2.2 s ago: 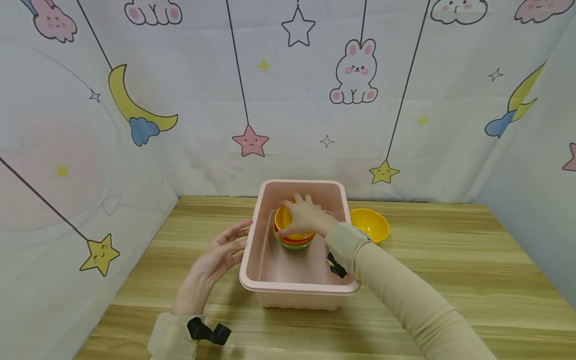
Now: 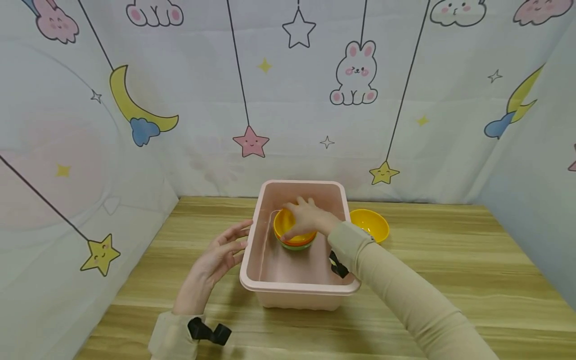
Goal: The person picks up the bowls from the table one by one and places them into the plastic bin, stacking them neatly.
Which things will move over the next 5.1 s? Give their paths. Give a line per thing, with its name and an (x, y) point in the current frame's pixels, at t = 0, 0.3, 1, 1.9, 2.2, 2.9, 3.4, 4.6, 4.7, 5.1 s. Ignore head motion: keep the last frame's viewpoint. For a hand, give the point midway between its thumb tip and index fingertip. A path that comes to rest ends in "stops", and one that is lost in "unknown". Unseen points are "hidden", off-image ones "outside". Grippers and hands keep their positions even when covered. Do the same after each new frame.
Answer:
right hand: (277, 222) (280, 223) (285, 213) (284, 205) (285, 203) (299, 201) (315, 199) (341, 196) (342, 196) (346, 200)

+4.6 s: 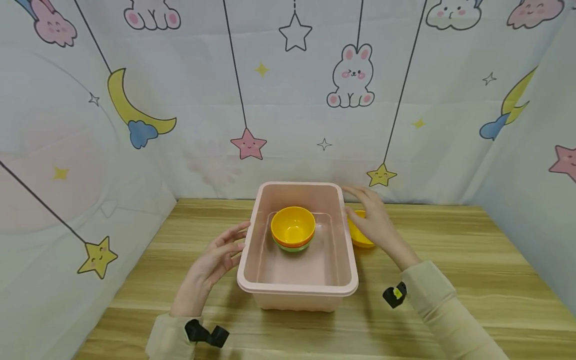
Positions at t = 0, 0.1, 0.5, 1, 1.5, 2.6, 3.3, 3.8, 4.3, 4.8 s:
right hand: (338, 198) (339, 198) (343, 202) (344, 207) (346, 209) (345, 218) stops

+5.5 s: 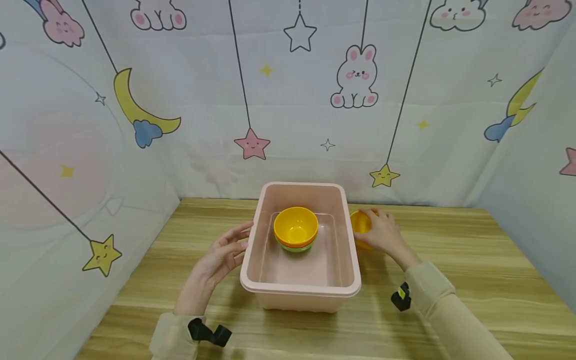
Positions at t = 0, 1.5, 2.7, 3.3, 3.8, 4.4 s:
yellow plastic bowl: (368, 229) (373, 226) (372, 213) (364, 204) (353, 201) (340, 199)
right hand: (350, 219) (354, 218) (351, 206) (343, 198) (331, 195) (319, 193)

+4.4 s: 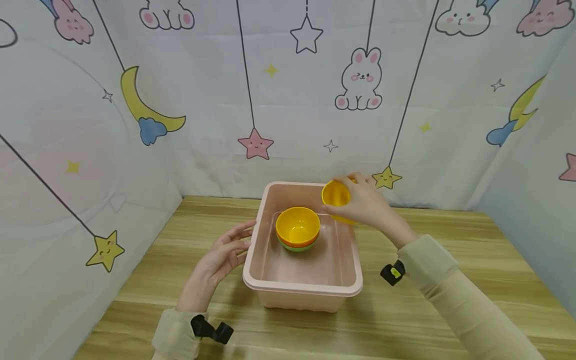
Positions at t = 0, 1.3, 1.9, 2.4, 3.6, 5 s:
yellow plastic bowl: (344, 200) (320, 201) (310, 203) (303, 205) (298, 215) (296, 224)
right hand: (322, 194) (299, 194) (290, 197) (284, 198) (276, 207) (275, 218)

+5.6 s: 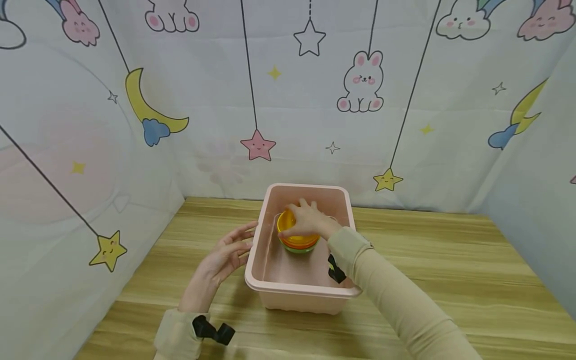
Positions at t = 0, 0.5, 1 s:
right hand: (278, 220) (283, 217) (292, 205)

